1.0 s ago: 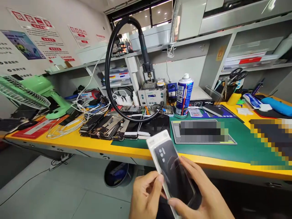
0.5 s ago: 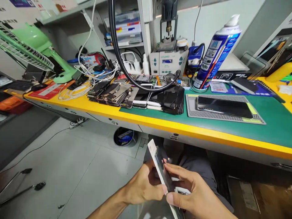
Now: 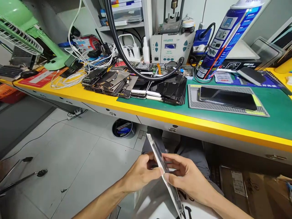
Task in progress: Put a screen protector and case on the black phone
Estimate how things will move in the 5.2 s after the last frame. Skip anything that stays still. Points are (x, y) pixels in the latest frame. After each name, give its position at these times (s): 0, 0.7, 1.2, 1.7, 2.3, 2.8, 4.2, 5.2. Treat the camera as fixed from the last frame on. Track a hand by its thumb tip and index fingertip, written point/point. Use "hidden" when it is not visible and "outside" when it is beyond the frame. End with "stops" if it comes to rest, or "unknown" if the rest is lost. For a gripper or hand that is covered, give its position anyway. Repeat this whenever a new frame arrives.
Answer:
black phone case: (164, 170) (148, 172) (150, 159) (142, 159) (143, 163) (134, 168) (104, 153) (100, 160)
white and blue packaging card: (163, 173) (150, 168) (153, 157) (144, 159) (146, 163) (138, 166) (126, 141) (119, 128)
clear plastic packaging shell: (166, 172) (148, 172) (150, 159) (142, 159) (143, 163) (133, 168) (100, 151) (98, 159)
left hand: (166, 169)/(167, 164) (149, 142)/(153, 140) (155, 168)/(156, 140) (152, 165)/(156, 144) (150, 172)/(150, 147) (142, 155)/(147, 155) (103, 149)/(102, 145) (94, 156)/(97, 151)
right hand: (162, 174)/(158, 155) (165, 144)/(166, 154) (168, 150)/(170, 158) (165, 152)/(171, 158) (159, 149)/(157, 156) (142, 151)/(145, 152) (128, 130)/(128, 131) (122, 123)/(124, 124)

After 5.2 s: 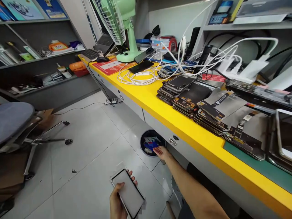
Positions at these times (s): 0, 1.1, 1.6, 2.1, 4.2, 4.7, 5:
black phone case: (129, 193) (151, 160) (159, 152) (165, 156) (192, 192) outside outside
clear plastic packaging shell: (127, 190) (149, 156) (149, 159) hidden hidden hidden hidden
right hand: (160, 142)/(160, 144) (150, 152)/(146, 152) (160, 145)/(158, 147) (165, 147)/(164, 145) (205, 188)/(187, 196) unknown

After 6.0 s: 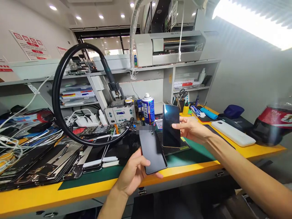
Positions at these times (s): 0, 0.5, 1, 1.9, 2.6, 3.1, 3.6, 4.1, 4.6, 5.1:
black phone case: (153, 150) (163, 152) (162, 152) (164, 152) (165, 161) (166, 161) (172, 169) (165, 163) (164, 157) (160, 145)
black smartphone: (172, 126) (163, 141) (161, 146) (164, 151) (165, 160) (166, 162) (172, 169) (165, 163) (164, 156) (160, 144)
left hand: (151, 162)/(155, 145) (154, 162)/(165, 143) (153, 164)/(161, 142) (166, 161)/(167, 149) (165, 167)/(168, 155) (161, 171)/(160, 156) (170, 174)/(173, 162) (163, 164)/(166, 153) (160, 159)/(161, 149) (145, 160)/(142, 148)
right hand: (172, 127)/(175, 124) (165, 142)/(167, 140) (164, 152)/(160, 146) (174, 122)/(163, 134) (173, 139)/(164, 139) unknown

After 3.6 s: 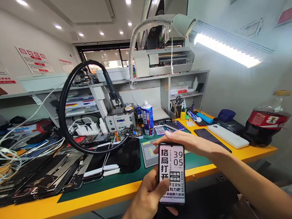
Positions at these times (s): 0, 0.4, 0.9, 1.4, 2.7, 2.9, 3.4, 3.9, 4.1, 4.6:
black phone case: (172, 174) (165, 168) (163, 162) (160, 151) (157, 154) stops
black smartphone: (172, 174) (165, 168) (163, 162) (160, 150) (157, 153) stops
small white wipe: (198, 120) (198, 120) (198, 120) (198, 120) (198, 119) (197, 118) (197, 118) (187, 117) (184, 118) (159, 148)
left hand: (169, 177)/(172, 166) (162, 168)/(165, 158) (159, 163)/(161, 154) (145, 166)/(142, 154) (147, 160)/(150, 143) (146, 160)/(149, 143) (146, 159)/(149, 144) (147, 160)/(150, 144) (147, 160)/(150, 144) (146, 161)/(149, 142)

